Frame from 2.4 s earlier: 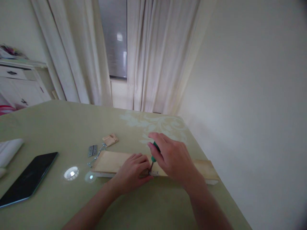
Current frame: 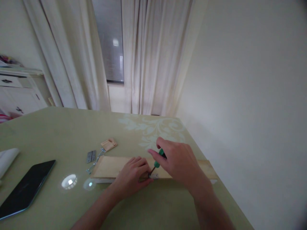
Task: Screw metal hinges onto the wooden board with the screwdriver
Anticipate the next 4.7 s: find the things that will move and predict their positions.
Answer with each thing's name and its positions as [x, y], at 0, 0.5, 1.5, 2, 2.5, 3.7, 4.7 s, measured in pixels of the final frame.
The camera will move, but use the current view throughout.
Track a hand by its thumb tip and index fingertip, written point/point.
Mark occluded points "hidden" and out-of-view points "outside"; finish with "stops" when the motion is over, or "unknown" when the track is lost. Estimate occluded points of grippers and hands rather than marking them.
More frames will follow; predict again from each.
green-handled screwdriver: [158, 162] [158, 162] [158, 160] [155, 163] [157, 161] [149, 173] [152, 170]
small metal screw: [149, 176] [151, 176] [148, 177] [149, 178] [153, 177] [143, 185] [146, 182]
right hand: [151, 153]/[158, 152] [151, 152]/[157, 152] [152, 152]/[159, 151] [149, 157]/[156, 156] [150, 154]/[157, 151] [152, 165]/[151, 166] [155, 163]/[162, 165]

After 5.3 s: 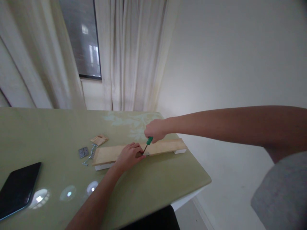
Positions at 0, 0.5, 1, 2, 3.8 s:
right hand: [151, 142]/[154, 141] [152, 143]/[155, 141] [150, 149]/[155, 144] unknown

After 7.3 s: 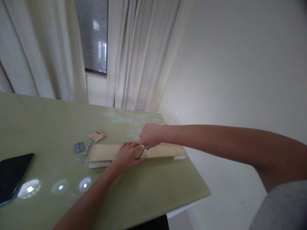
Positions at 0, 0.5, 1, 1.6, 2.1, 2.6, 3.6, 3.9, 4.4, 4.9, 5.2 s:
green-handled screwdriver: hidden hidden [154, 138] [166, 167] [165, 170] [166, 167] [165, 167] [165, 167] [164, 166] [170, 161] [173, 153]
small metal screw: hidden hidden hidden hidden [75, 162] [149, 143] [146, 155] [148, 156] hidden hidden hidden
left hand: [142, 158]/[143, 150] [142, 158]/[143, 150] [145, 160]/[142, 149] [79, 153]/[83, 153] [71, 164]/[73, 165] [148, 145]/[150, 143] [145, 154]/[146, 158] [146, 156]/[148, 161] [146, 156]/[147, 161] [145, 155]/[146, 156] [148, 158]/[147, 158]

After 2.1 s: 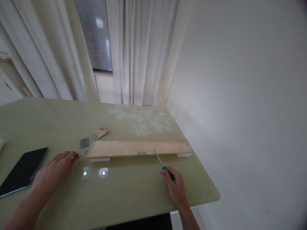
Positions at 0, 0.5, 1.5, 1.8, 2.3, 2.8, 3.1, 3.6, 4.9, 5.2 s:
green-handled screwdriver: [165, 168] [166, 165] [165, 164] [165, 164] [164, 164] [171, 158] [172, 151] [150, 126] [151, 135] [147, 136]
small metal screw: [80, 156] [146, 139] [145, 151] [146, 152] hidden hidden hidden [145, 152] [145, 148] [145, 149]
left hand: [75, 157]/[78, 158] [145, 142]/[147, 140] [143, 150]/[145, 155] [144, 152]/[147, 158] [144, 153]/[145, 158] [144, 152]/[146, 152] [146, 154]/[145, 154] [145, 151]/[144, 151] stops
right hand: [162, 169]/[162, 177] [163, 166]/[163, 175] [161, 165]/[162, 173] [162, 165]/[162, 173] [165, 163]/[161, 171] [171, 163]/[172, 161] [171, 151]/[174, 148] [146, 121]/[147, 118] [144, 130]/[146, 130] [146, 132]/[138, 126]

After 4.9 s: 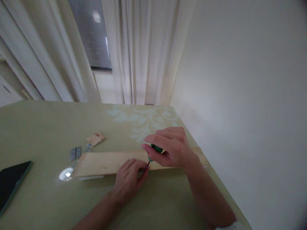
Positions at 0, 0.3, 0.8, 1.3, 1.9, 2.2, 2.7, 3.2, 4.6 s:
green-handled screwdriver: [153, 153] [147, 156] [150, 155] [149, 155] [152, 156] [152, 156] [149, 156] [150, 156] [147, 156]
left hand: [146, 166]/[145, 167] [145, 167]/[146, 169] [147, 170]/[149, 170] [148, 171]/[150, 170] [146, 172]/[150, 171] [148, 172]/[150, 170] [147, 173]/[151, 169] [148, 173]/[151, 169] [145, 173]/[147, 172]
right hand: [143, 146]/[146, 143] [146, 151]/[134, 140] [147, 145]/[140, 132] [145, 151]/[144, 141] [152, 158]/[144, 135] [153, 154]/[143, 135] [155, 149]/[145, 133] [150, 153]/[144, 140] [145, 152]/[138, 143]

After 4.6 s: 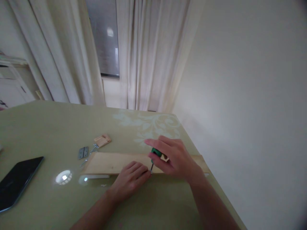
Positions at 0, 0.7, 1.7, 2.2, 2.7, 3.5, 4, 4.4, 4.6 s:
green-handled screwdriver: [154, 157] [155, 155] [157, 154] [156, 153] [156, 156] [161, 153] [160, 154] [161, 158] [161, 157]
left hand: [149, 176]/[151, 175] [152, 177]/[153, 174] [152, 178]/[159, 169] stops
right hand: [153, 153]/[147, 145] [158, 150]/[150, 136] [159, 148]/[153, 135] [160, 149]/[152, 134] [152, 154]/[149, 146] [156, 150]/[157, 143] [152, 151]/[156, 146] [152, 149]/[161, 148] [162, 151]/[156, 141]

